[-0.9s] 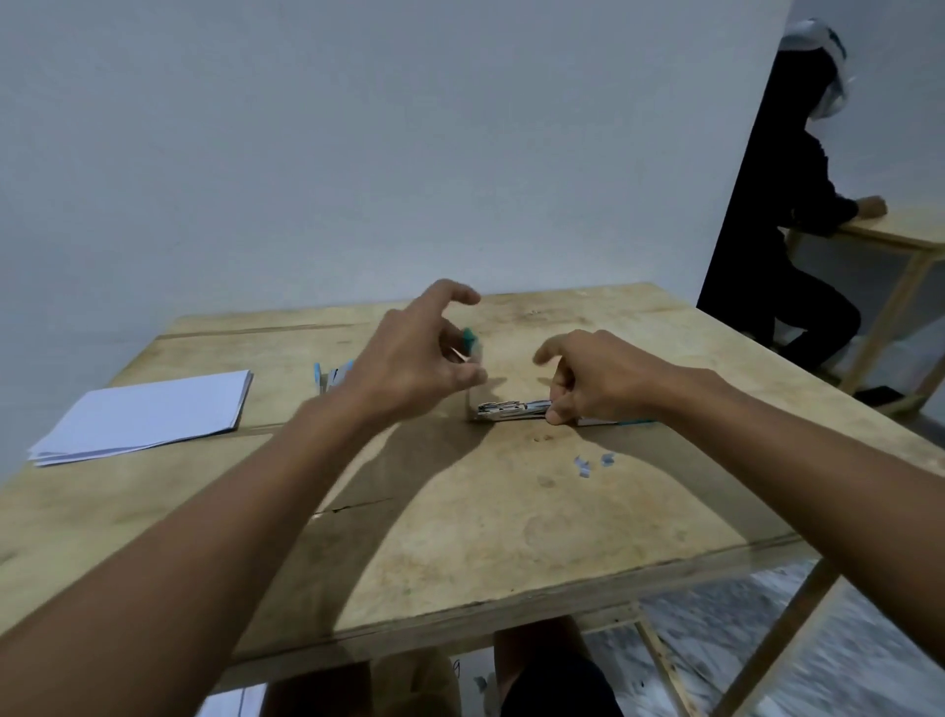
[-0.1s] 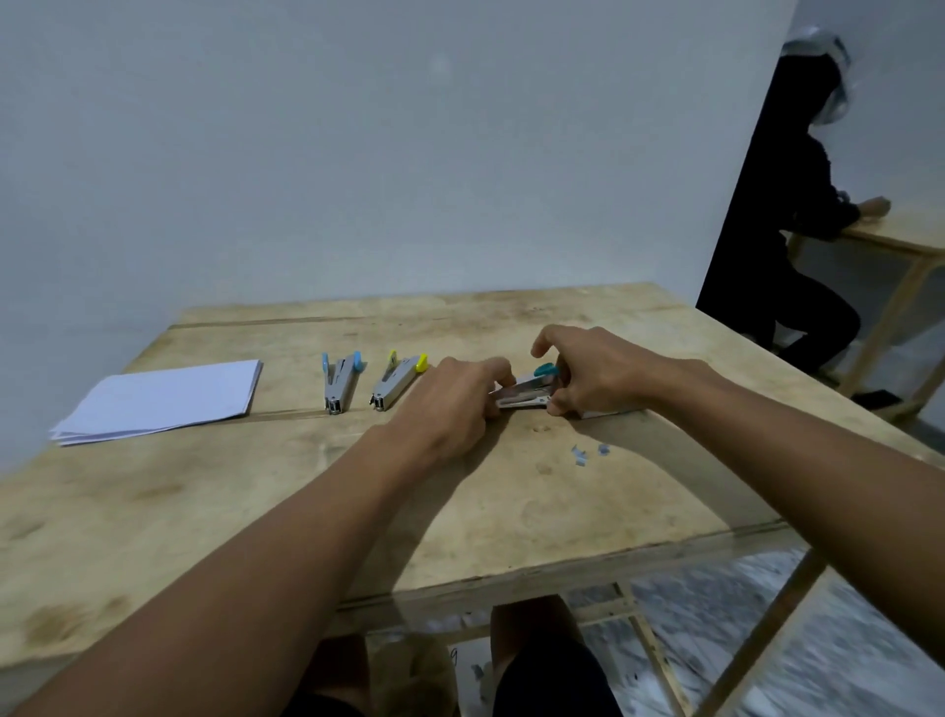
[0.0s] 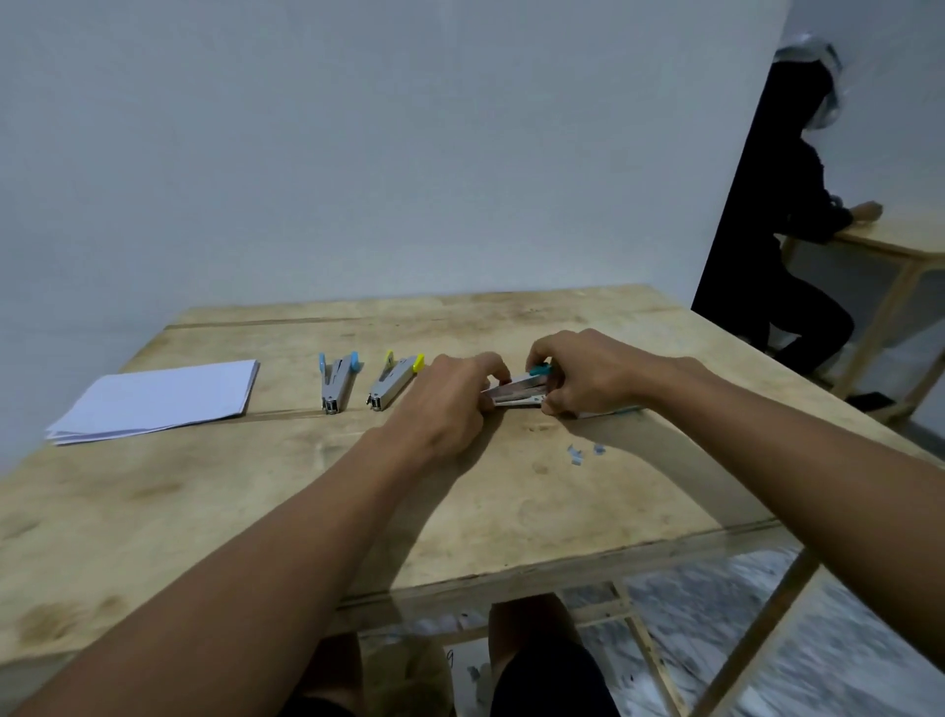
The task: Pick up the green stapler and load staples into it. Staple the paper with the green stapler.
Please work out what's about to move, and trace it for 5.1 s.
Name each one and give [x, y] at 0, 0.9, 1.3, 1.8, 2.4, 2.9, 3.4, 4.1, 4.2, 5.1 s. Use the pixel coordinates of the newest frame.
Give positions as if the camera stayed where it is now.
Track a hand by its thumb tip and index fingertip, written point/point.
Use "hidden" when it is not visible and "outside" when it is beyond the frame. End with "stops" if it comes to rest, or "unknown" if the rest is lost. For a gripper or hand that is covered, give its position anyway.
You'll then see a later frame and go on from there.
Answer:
green stapler: [520, 390] [466, 294] [387, 294] [237, 320] [283, 323] [451, 289] [493, 285] [465, 298] [459, 295] [473, 280]
white paper sheets: [160, 399] [160, 399] [160, 399] [165, 394] [183, 334] [355, 277] [416, 293] [362, 284] [352, 281] [356, 257]
left hand: [480, 390]/[504, 371] [476, 340]/[469, 326] [374, 335]/[368, 317] [110, 394]/[93, 386] [136, 337]/[40, 323] [331, 297]/[327, 280] [368, 298]/[380, 283] [369, 294]/[364, 288] [367, 296]/[370, 293] [382, 296]/[380, 291]
right hand: [543, 404]/[528, 371] [450, 275]/[474, 293] [384, 273]/[392, 289] [241, 343]/[238, 342] [247, 339]/[253, 327] [401, 282]/[407, 281] [459, 285]/[459, 270] [412, 293]/[421, 291] [403, 289]/[414, 287] [412, 270]/[422, 272]

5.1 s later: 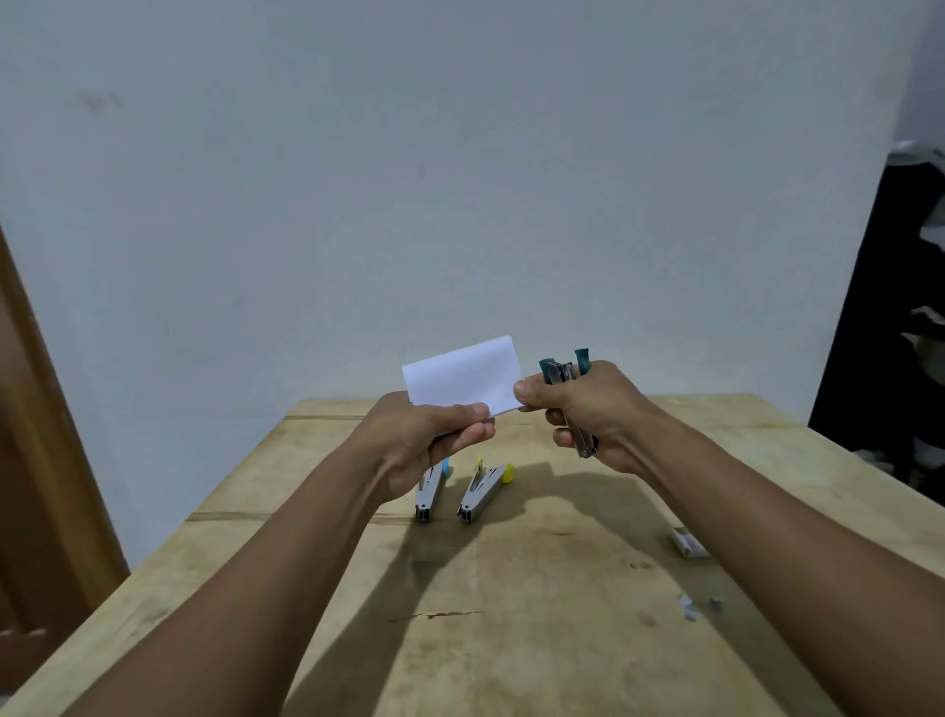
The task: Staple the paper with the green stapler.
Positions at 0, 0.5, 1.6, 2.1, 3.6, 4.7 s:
green stapler: [571, 402] [569, 403] [520, 406] [524, 414] [544, 473] [539, 510]
white paper sheets: [464, 380] [446, 366] [445, 380] [449, 372] [422, 381] [410, 421]
left hand: [483, 415]/[480, 408] [470, 399]/[465, 399] [473, 410]/[472, 412] [474, 398]/[476, 399] [441, 404]/[436, 401] [408, 448]/[405, 445]
right hand: [512, 390]/[521, 392] [507, 370]/[515, 398] [496, 426]/[505, 417] [490, 366]/[489, 395] [536, 449]/[544, 445] [471, 431]/[475, 426]

